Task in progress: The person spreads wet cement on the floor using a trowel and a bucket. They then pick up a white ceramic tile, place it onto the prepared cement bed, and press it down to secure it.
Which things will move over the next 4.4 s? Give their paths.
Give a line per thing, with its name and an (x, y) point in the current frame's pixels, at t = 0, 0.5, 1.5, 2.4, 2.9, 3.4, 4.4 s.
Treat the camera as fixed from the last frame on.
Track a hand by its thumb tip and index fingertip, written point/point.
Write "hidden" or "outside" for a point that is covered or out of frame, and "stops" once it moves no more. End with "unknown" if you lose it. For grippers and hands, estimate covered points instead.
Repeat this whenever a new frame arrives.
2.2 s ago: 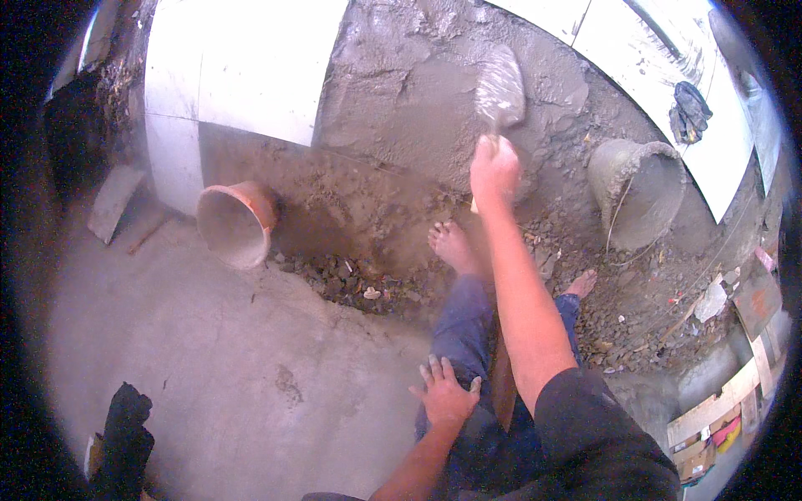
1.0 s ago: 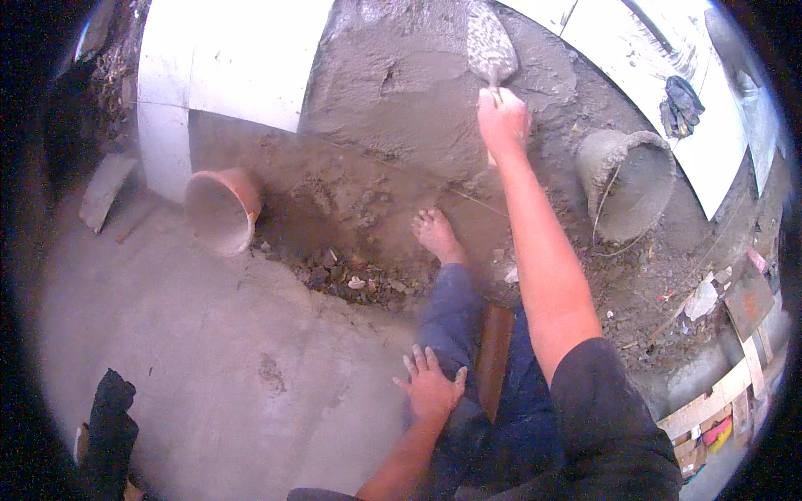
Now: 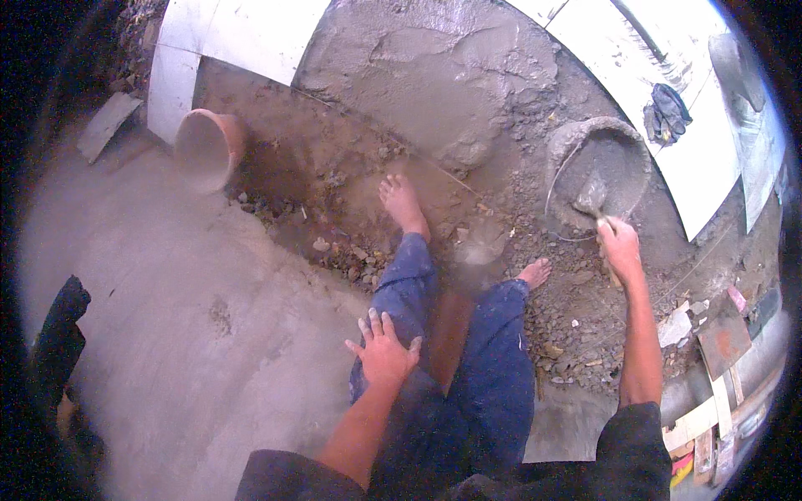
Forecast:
trowel with wooden handle: (593, 204) (615, 184) (636, 225) (597, 239) (422, 93) (492, 115) (613, 221)
right hand: (604, 224)/(605, 224) (623, 231)/(626, 218) (625, 259)/(634, 250) (606, 295)/(608, 279) (445, 122)/(453, 105) (503, 97)/(511, 87) (622, 242)/(628, 238)

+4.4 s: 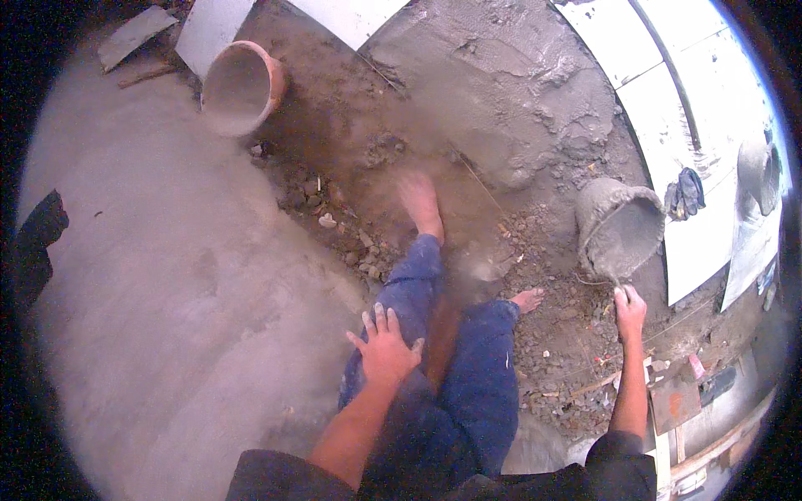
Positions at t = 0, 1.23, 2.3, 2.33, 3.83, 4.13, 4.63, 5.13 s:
trowel with wooden handle: (614, 269) (450, 92) (603, 345) (609, 347) (535, 422) (552, 390) (511, 293) (550, 112)
right hand: (618, 290)/(623, 287) (479, 107)/(487, 102) (590, 327)/(595, 331) (592, 335)/(598, 338) (498, 450)/(504, 449) (509, 431)/(533, 424) (483, 351)/(490, 352) (546, 135)/(533, 142)

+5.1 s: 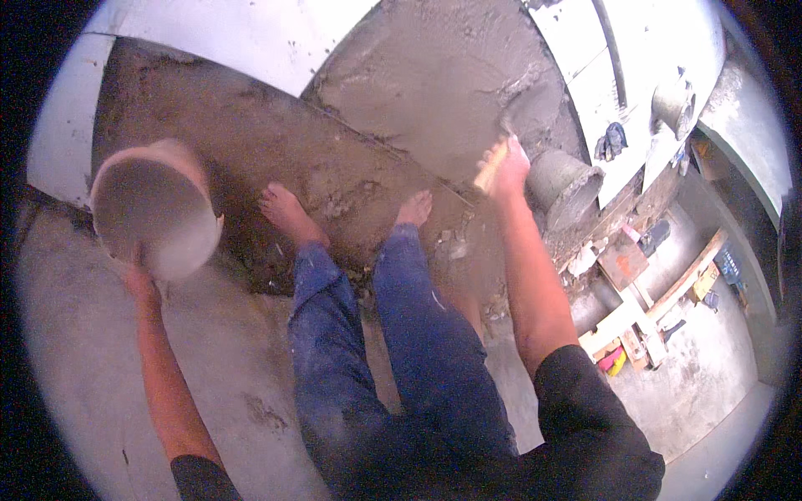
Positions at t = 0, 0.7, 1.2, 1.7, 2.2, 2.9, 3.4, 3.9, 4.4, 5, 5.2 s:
trowel with wooden handle: (514, 119) (361, 164) (327, 140) (366, 246) (421, 225) (417, 92) (517, 113) (499, 185) (461, 86) (521, 22) (430, 157)
orange plastic bucket: (157, 213) (161, 208) (109, 335) (501, 498) (379, 350) (282, 260) (315, 219) (295, 180) (289, 179) (291, 171) (296, 175)
left hand: (146, 241)/(141, 237) (148, 206)/(121, 184) (121, 266)/(80, 224) (276, 384)/(221, 330) (249, 350)/(199, 312) (225, 329)/(188, 308) (238, 293)/(199, 268) (223, 250)/(184, 222) (231, 247)/(197, 220) (237, 220)/(206, 189) (260, 223)/(227, 197)
right hand: (514, 143)/(502, 149) (380, 225)/(381, 197) (336, 220)/(343, 198) (418, 339)/(427, 314) (483, 306)/(492, 292) (467, 129)/(474, 130) (528, 140)/(530, 148) (511, 218)/(514, 223) (483, 120)/(490, 129) (516, 66)/(530, 67) (458, 200)/(469, 180)

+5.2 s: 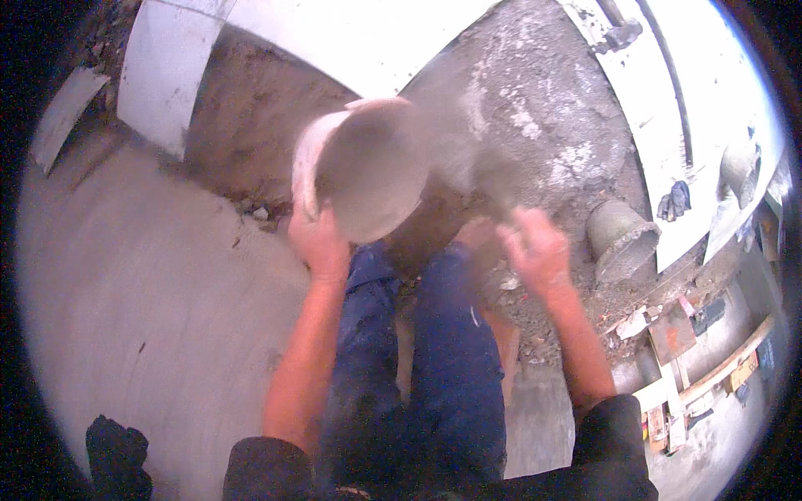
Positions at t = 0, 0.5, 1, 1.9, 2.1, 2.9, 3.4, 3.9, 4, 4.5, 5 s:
trowel with wooden handle: (494, 182) (364, 206) (514, 100) (577, 228) (542, 227) (532, 336) (578, 310) (564, 289) stops
orange plastic bucket: (362, 169) (359, 171) (311, 176) (317, 163) (315, 168) (243, 174) stops
white ceramic tile with brown underside: (506, 351) (506, 351) (506, 351) (506, 351) (506, 351) (506, 351) (506, 351) (512, 362) (517, 366) (497, 363) (518, 373)
left hand: (325, 202)/(301, 174) (319, 197)/(298, 169) (267, 213)/(249, 196) (278, 191)/(270, 193) (281, 201)/(271, 202) (233, 235)/(234, 227) (216, 330)/(212, 321) (237, 324)/(229, 312) (239, 312)/(230, 299) (208, 328)/(196, 309) (266, 320)/(241, 291)
right hand: (503, 224)/(518, 207) (405, 232)/(409, 225) (528, 143)/(530, 148) (576, 258)/(572, 259) (540, 259)/(542, 257) (522, 346)/(519, 348) (552, 334)/(553, 335) (457, 378)/(470, 386) (471, 364)/(485, 370) (457, 383)/(461, 392) (488, 383)/(482, 381)

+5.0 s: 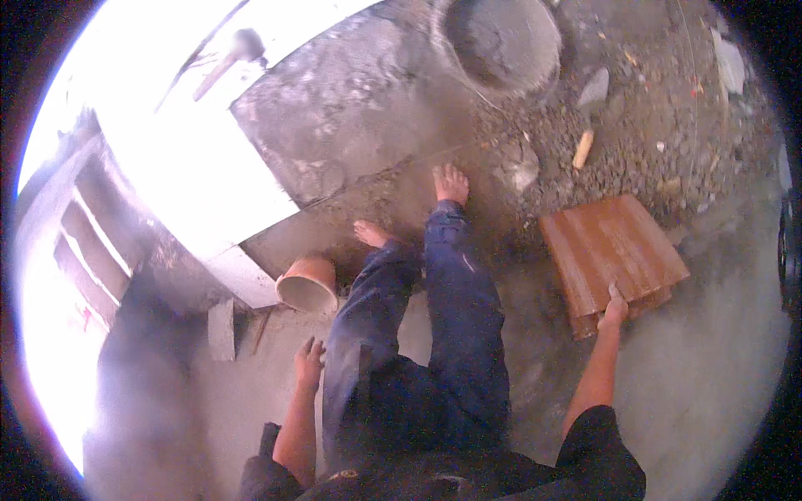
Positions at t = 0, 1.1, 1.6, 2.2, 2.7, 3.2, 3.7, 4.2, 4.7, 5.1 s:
white ceramic tile with brown underside: (613, 254) (314, 370) (307, 284) (310, 136) (322, 121) (323, 125) (330, 125) (327, 124) (311, 128) (328, 128)
left hand: (318, 345)/(313, 340) (360, 411)/(372, 392) (339, 380)/(349, 359) (317, 212)/(338, 207) (370, 198)/(352, 214) (362, 191)/(354, 207) (356, 198)/(356, 203) (339, 190)/(354, 190) (269, 176)/(252, 173) (261, 147)/(241, 138)
right hand: (611, 283)/(612, 283) (415, 441)/(409, 416) (440, 192)/(446, 202) (373, 47)/(390, 56) (367, 38)/(383, 47) (370, 34)/(391, 41) (376, 34)/(402, 40) (382, 44)/(396, 46) (344, 66)/(343, 39) (336, 75)/(324, 52)

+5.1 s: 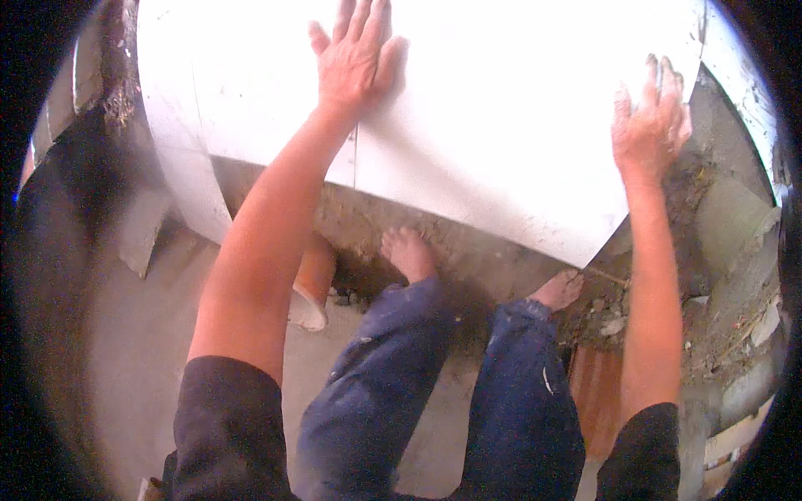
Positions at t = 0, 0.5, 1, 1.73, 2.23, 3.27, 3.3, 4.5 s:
white ceramic tile with brown underside: (514, 113) (528, 104) (524, 104) (531, 111) (534, 126) outside outside (607, 393)
left hand: (399, 41)/outside (398, 12)/outside outside (408, 38)/outside (380, 72)/(361, 34) (175, 131)/(155, 106) (165, 117)/(144, 97) unknown
right hand: (620, 85)/(650, 55) (593, 104)/(630, 72) (564, 59)/(599, 9) (598, 241)/(620, 218) (621, 239)/(606, 233) unknown

